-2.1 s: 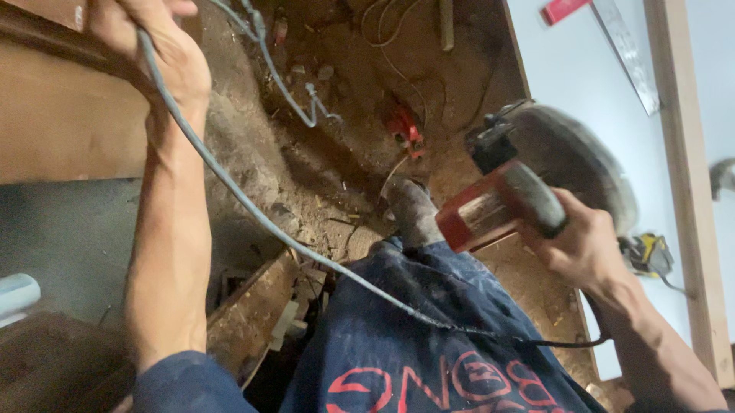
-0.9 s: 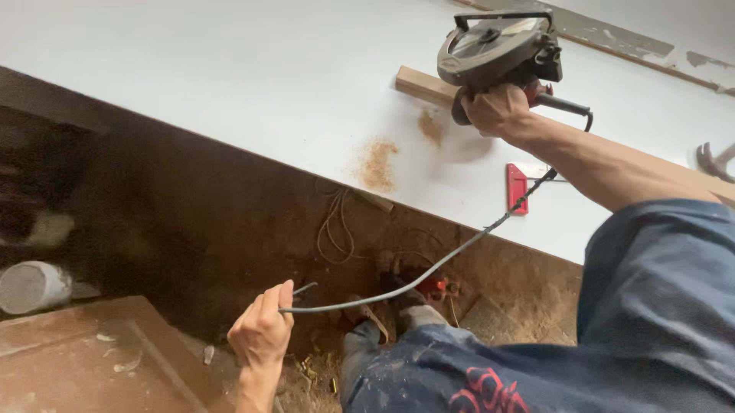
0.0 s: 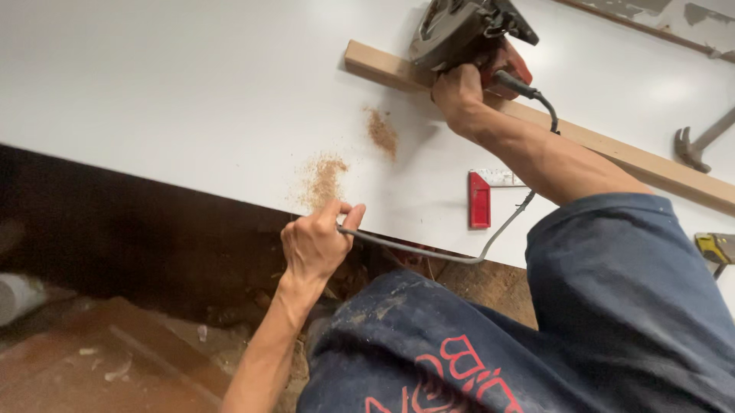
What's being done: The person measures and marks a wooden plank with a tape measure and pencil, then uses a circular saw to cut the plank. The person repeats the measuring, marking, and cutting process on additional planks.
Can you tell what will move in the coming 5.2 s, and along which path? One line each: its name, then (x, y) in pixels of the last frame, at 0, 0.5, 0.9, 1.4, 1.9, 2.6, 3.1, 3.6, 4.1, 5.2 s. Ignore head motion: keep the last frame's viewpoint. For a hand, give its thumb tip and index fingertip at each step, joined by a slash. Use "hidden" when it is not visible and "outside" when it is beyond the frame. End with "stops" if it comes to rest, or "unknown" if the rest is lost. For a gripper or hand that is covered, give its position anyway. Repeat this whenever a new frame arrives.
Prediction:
red and grey circular saw: (473, 40) (493, 93) stops
grey saw power cord with plug: (448, 257) (484, 314) (378, 317) (331, 283) (314, 334) (312, 258) (403, 159) (464, 182) (397, 213) (369, 191)
cream power strip: (321, 166) (321, 166) (321, 166) (321, 166) (321, 166) (321, 166) (321, 166) (321, 166) (273, 233) (263, 229)
left hand: (360, 210)/(346, 218) (423, 302)/(421, 307) (270, 256)/(311, 249) (333, 338)/(340, 324) (225, 343)/(255, 321) (257, 352)/(260, 355) (301, 232)/(291, 217) (291, 238)/(279, 228) (277, 212)/(254, 214) (232, 226)/(247, 214)
right hand: (457, 103)/(451, 93) (358, 256)/(364, 278) (411, 382)/(390, 365) (309, 234)/(307, 256) (330, 404)/outside (367, 138)/(364, 144) (393, 174)/(401, 172) (382, 171)/(387, 168) (292, 255)/(304, 244) (268, 274)/(275, 267)

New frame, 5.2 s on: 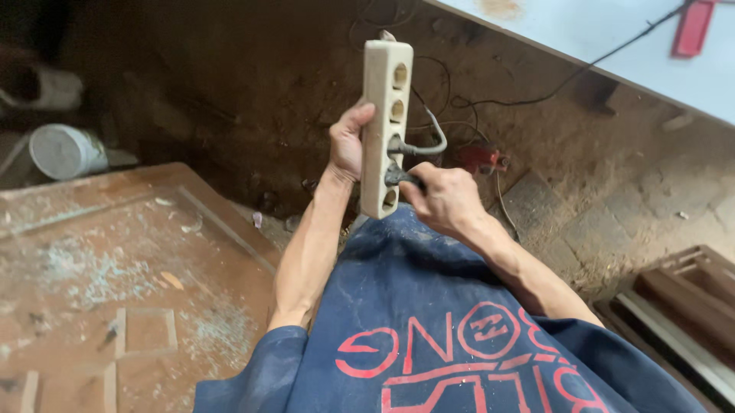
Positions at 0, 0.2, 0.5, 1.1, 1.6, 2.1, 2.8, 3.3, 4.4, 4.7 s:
grey saw power cord with plug: (528, 101) (559, 101) (675, 109) (625, 143) (625, 143) (625, 143) hidden hidden hidden hidden
cream power strip: (386, 128) (406, 124) (403, 147) (392, 147) (423, 139) (423, 139) (423, 139) (423, 139) hidden hidden
long narrow wooden plank: hidden hidden outside outside outside outside outside outside (727, 115) outside
left hand: (367, 107)/(388, 94) (402, 99)/(428, 87) (430, 122)/(432, 93) (410, 128)/(398, 125) (424, 138)/(412, 124) (473, 119)/(472, 106) (624, 286)/(631, 274) outside outside outside
right hand: (404, 183)/(411, 176) (416, 179)/(428, 175) (467, 165)/(484, 147) outside outside outside outside outside outside outside

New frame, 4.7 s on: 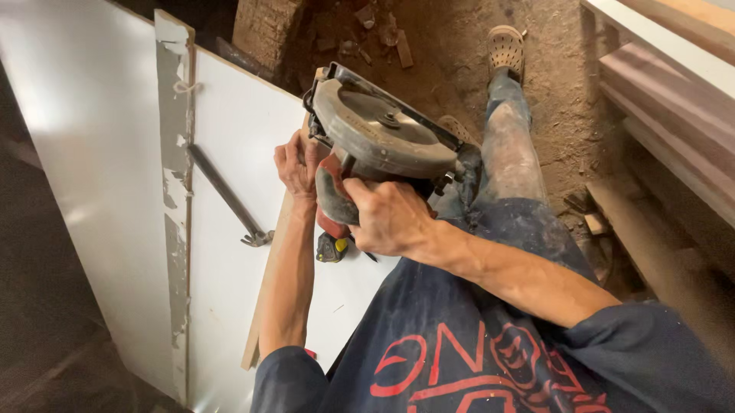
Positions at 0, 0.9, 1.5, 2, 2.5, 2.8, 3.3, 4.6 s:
red and grey circular saw: (381, 143) (380, 133) (379, 128) (379, 126) (378, 125) (379, 124) (378, 123) (373, 118)
long narrow wooden plank: (277, 235) (281, 216) (282, 221) (280, 220) (281, 221) (282, 221) (281, 221) hidden
left hand: (312, 144)/(300, 133) (325, 142)/(303, 132) (319, 138)/(307, 134) (317, 137)/(308, 135) (318, 136)/(309, 134) (320, 137)/(309, 135) (320, 139)/(310, 136) (321, 145)/(314, 141)
right hand: (349, 220)/(352, 196) (352, 212)/(354, 186) (357, 212)/(356, 181) (359, 211)/(355, 180) (358, 208)/(355, 180) (357, 213)/(355, 176) (358, 210)/(355, 176) (353, 203)/(350, 171)

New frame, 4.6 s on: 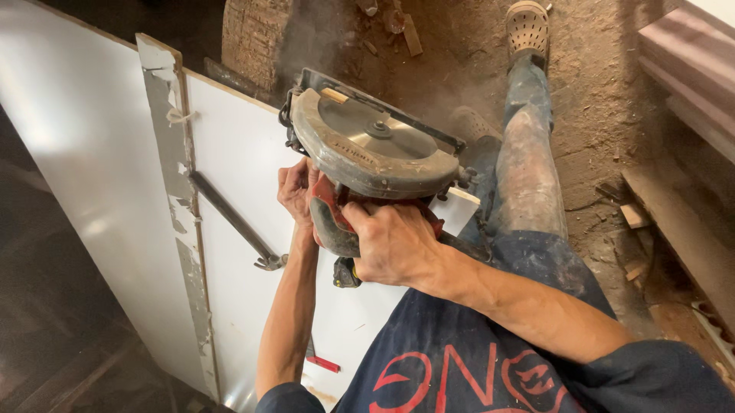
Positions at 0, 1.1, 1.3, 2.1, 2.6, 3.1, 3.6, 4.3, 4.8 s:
red and grey circular saw: (370, 155) (369, 154) (367, 154) (346, 167) (350, 186) (350, 197) (356, 204) (364, 203) (372, 201)
long narrow wooden plank: hidden (318, 259) (317, 262) (283, 317) stops
left hand: (319, 164)/(312, 160) (320, 173)/(319, 165) (324, 174)/(324, 167) (297, 189)/(282, 183) (344, 255)/(363, 217) (352, 259)/(361, 238) (364, 269)/(362, 221) (376, 269)/(375, 225) (376, 260)/(375, 223)
right hand: (355, 250)/(350, 216) (355, 249)/(346, 218) (358, 247)/(348, 218) (355, 253)/(336, 224) (374, 247)/(357, 217) (396, 266)/(359, 245) (411, 190)/(425, 238) (411, 201)/(407, 192) (443, 177)/(444, 158)

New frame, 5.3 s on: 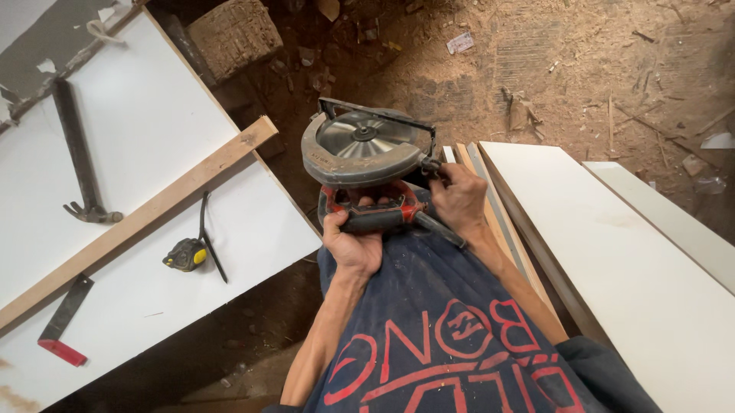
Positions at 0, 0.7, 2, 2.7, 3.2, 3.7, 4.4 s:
red and grey circular saw: (370, 161) (325, 174) (346, 129) (463, 47) (444, 75) (448, 119) (448, 119)
long narrow wooden plank: (129, 227) (129, 227) (129, 227) hidden hidden hidden (174, 201)
left hand: (342, 210)/(351, 184) (344, 207)/(358, 186) (357, 184)/(374, 174) (443, 78)/(421, 90) (433, 101)/(428, 112) (413, 74)/(408, 77) (302, 201)/(323, 197)
right hand: (437, 172)/(438, 171) (422, 179)/(440, 159) (428, 147)/(457, 129) (434, 121)/(443, 107) (427, 132)/(423, 125) (401, 114)/(399, 113) (286, 159)/(281, 131)

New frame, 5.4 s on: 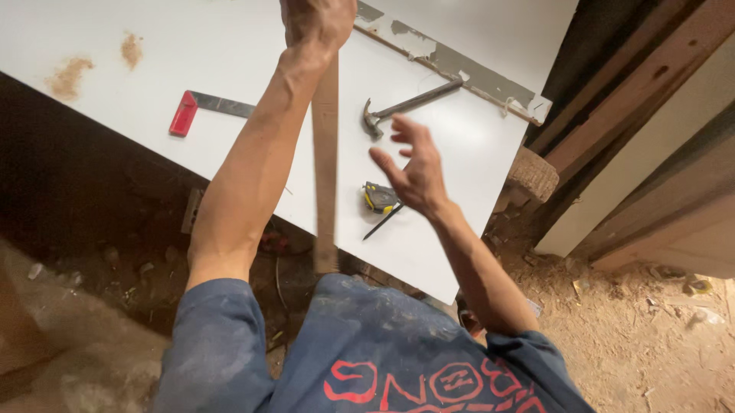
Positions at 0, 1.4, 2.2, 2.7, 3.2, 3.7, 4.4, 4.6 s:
long narrow wooden plank: (326, 126) (423, 177) (375, 177) (396, 184) (408, 184) stops
black and yellow tape measure: (380, 198) (409, 222) (386, 232) (370, 237) (402, 256) (414, 263) (459, 281) (485, 297)
left hand: (340, 4)/outside (408, 244)/(408, 206) (406, 248)/(391, 219) (404, 254)/(385, 227) (432, 263)/(410, 248) (409, 256)/(406, 256) (396, 216)/(402, 220) (347, 186)/(356, 197)
right hand: (374, 152)/(397, 117) (416, 194)/(432, 178) (418, 247)/(420, 243) (454, 221)/(454, 205) (428, 276)/(417, 249) (409, 269)/(412, 255) (444, 269)/(450, 275) (469, 292)/(483, 293)

